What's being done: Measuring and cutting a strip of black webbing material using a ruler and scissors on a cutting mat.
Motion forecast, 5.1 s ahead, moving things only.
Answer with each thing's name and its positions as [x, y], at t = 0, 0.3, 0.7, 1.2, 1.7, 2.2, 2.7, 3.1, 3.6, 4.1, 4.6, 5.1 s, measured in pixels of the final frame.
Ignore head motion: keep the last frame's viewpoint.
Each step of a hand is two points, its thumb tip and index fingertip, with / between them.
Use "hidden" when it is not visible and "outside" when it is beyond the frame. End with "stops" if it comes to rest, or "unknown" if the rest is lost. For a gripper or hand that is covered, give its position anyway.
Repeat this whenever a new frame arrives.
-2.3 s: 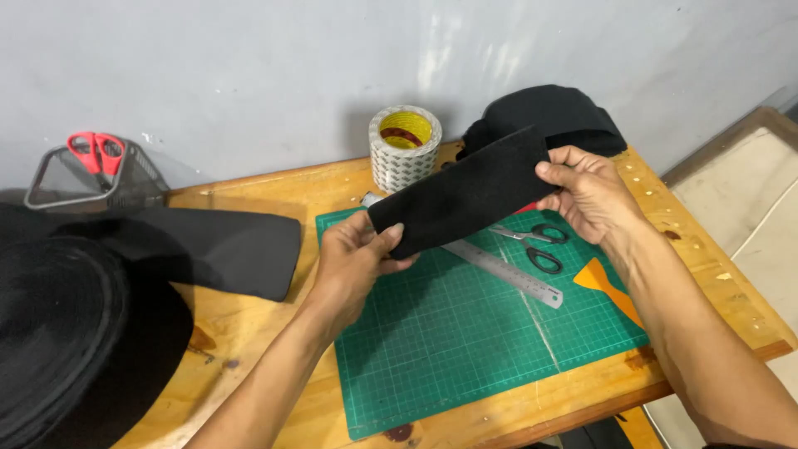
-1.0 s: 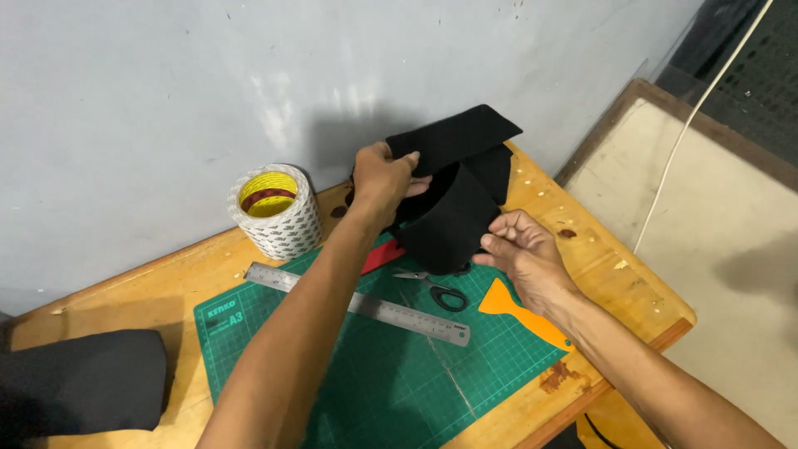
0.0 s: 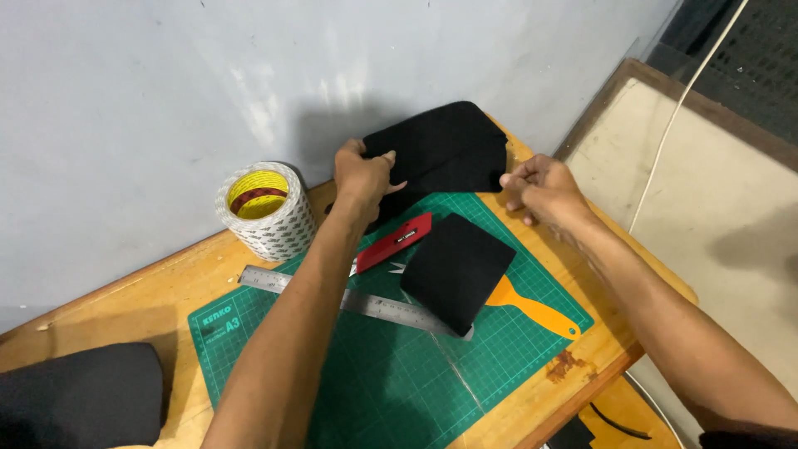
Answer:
black webbing strip: [430, 140] [428, 127] [426, 136] [415, 148] stops
black webbing strip: [458, 271] [458, 271] [458, 271] [474, 280] [340, 315] [295, 349] [307, 322] [310, 413] [277, 422] [300, 406] [275, 391] [215, 382]
left hand: [390, 151]/[369, 148] [387, 138]/[374, 135] [377, 154]/[360, 152] [474, 245]/[436, 220] [314, 313]/[301, 264] [259, 374]/[256, 331] [261, 380]/[266, 368] [253, 432]/[271, 381] [259, 363]/[218, 356] [236, 352]/[265, 360] [180, 341]/[209, 349] [80, 352]/[116, 348]
right hand: [504, 180]/[513, 177] [503, 152]/[508, 144] [502, 121]/[500, 109] [507, 241]/[473, 228] [399, 240]/[387, 215] [312, 274]/[310, 248] [341, 256]/[350, 239] [312, 337]/[308, 318] [288, 334]/[266, 324] [266, 397]/[244, 339] [278, 394]/[274, 341] [284, 439]/[272, 418]

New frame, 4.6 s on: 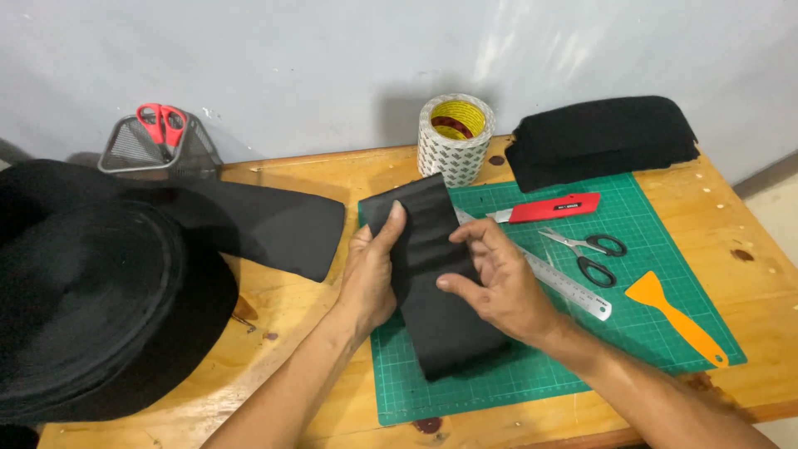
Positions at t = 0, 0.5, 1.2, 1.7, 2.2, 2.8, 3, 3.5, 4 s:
black webbing strip: [433, 277] [390, 250] [390, 274] [405, 287] [421, 296] [419, 305] stops
black-handled scissors: [583, 252] [583, 252] [583, 252] [583, 252] [583, 252] [586, 251] [590, 241] [442, 258] [418, 262]
left hand: [409, 196]/[417, 215] [341, 176]/[355, 186] [372, 194]/[373, 197] [406, 216]/[399, 205] [422, 228]/[414, 214] [420, 220]/[408, 215] [418, 214]/[409, 214] [410, 206]/[389, 224] [409, 208]/[390, 227]
right hand: [437, 280]/[449, 236] [429, 317]/[426, 296] [428, 354]/[434, 356] [454, 359]/[455, 358] [609, 281]/[628, 262] [600, 270]/[613, 249] [597, 261]/[621, 237] [436, 262]/[454, 282] [421, 262]/[430, 285]

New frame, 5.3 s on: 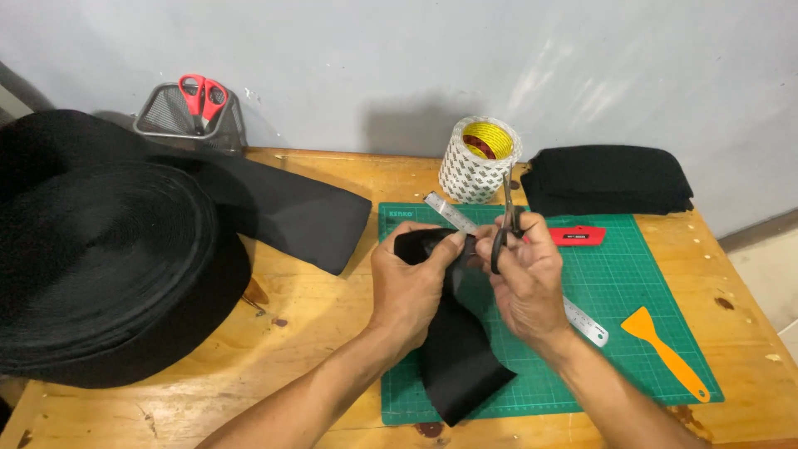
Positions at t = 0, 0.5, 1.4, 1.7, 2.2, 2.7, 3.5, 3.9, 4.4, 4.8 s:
black webbing strip: [451, 324] [454, 319] [449, 317] [448, 316] [447, 315] [443, 315] [431, 316] [422, 316] [410, 314] [403, 312]
black-handled scissors: [506, 221] [496, 240] [464, 260] [463, 260] [459, 258] [460, 259] [464, 260] [465, 263] stops
left hand: [465, 236]/[449, 235] [457, 226]/[439, 228] [447, 220]/[429, 228] [449, 220]/[430, 229] [445, 220]/[428, 228] [448, 219]/[431, 226] [445, 221]/[426, 221] [447, 224]/[428, 220] [449, 227]/[431, 219] [448, 232]/[433, 223]
right hand: [479, 241]/[501, 224] [478, 243]/[464, 249] [455, 267]/[456, 298] [451, 268]/[451, 298] [447, 269]/[443, 299] [451, 269]/[438, 294] [457, 270]/[454, 305] [459, 278]/[450, 307] stops

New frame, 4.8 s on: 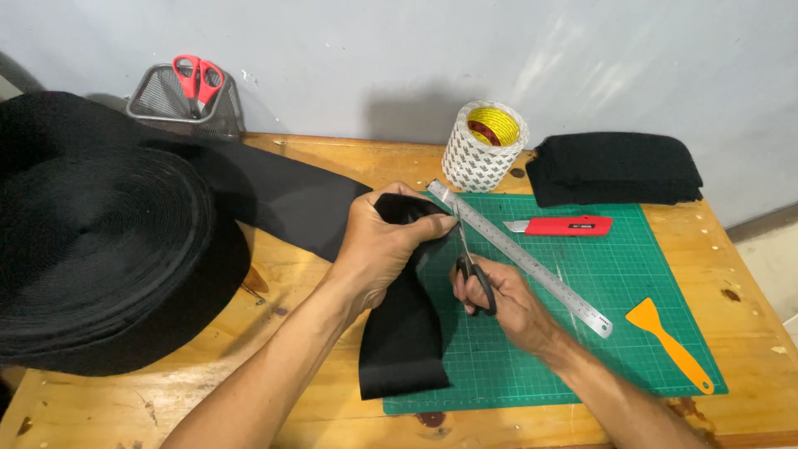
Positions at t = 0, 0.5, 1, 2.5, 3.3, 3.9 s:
black webbing strip: [404, 303] [401, 303] [394, 301] [385, 306] stops
left hand: [451, 221]/[436, 212] [449, 223]/[435, 214] [451, 228]/[436, 217] [444, 237]/[435, 218] stops
right hand: [463, 274]/[454, 302] [465, 279]/[462, 309] [466, 282]/[471, 314] [461, 285]/[464, 312] [460, 286]/[462, 313] [462, 290]/[473, 319]

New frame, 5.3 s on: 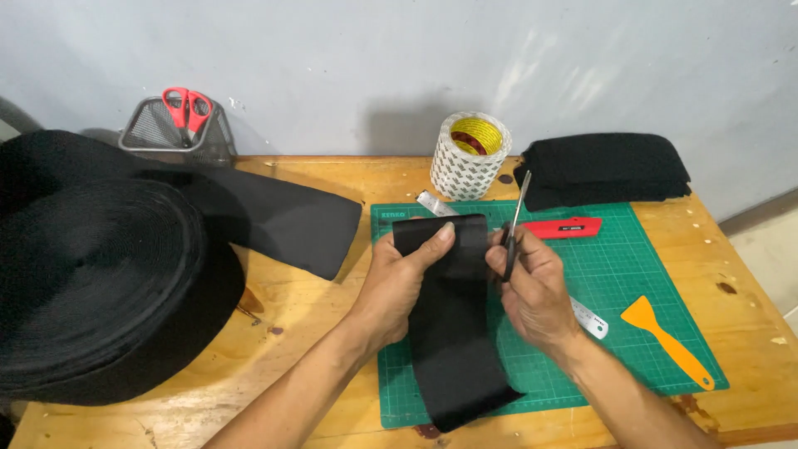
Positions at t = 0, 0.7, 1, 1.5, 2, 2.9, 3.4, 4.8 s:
black webbing strip: [451, 319] [426, 367] [442, 322] [437, 285] [441, 212] [407, 228] [429, 210] [369, 236]
black-handled scissors: [512, 228] [481, 244] [503, 231] [512, 225] [555, 212] [519, 225] [523, 223] [511, 227]
left hand: [453, 226]/[445, 239] [485, 311]/[464, 291] [436, 309]/[443, 282] [441, 388]/[420, 323] [476, 265]/[421, 217] [483, 262]/[450, 255] [458, 232]/[417, 214] [466, 245]/[453, 236]
right hand: [490, 249]/[492, 244] [464, 279]/[481, 238] [478, 255]/[506, 225] [490, 248]/[521, 224] [522, 231]/[558, 221] [489, 248]/[511, 227] [491, 244]/[515, 226] [480, 251]/[493, 235]

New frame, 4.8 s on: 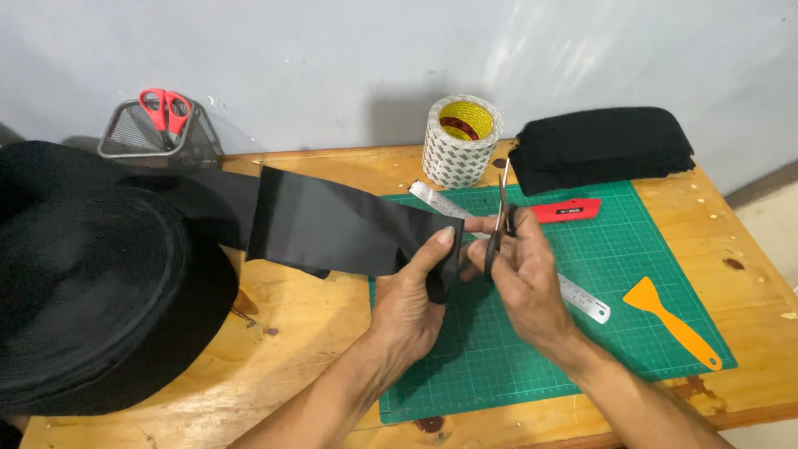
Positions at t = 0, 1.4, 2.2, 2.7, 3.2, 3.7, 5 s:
black webbing strip: [355, 232] [343, 229] [321, 229] [323, 224] stops
black-handled scissors: [501, 216] [490, 228] [445, 261] [451, 257] stops
left hand: [456, 237]/[444, 228] [460, 243]/[442, 225] [440, 228]/[417, 216] [442, 229]/[435, 234] [445, 231]/[439, 239] [446, 238]/[435, 231] [448, 236]/[432, 228]
right hand: [470, 243]/[484, 225] [475, 239]/[471, 245] [427, 269]/[429, 290] [441, 270]/[433, 291] [439, 265]/[429, 292] [452, 264]/[435, 289] [442, 263]/[437, 290]

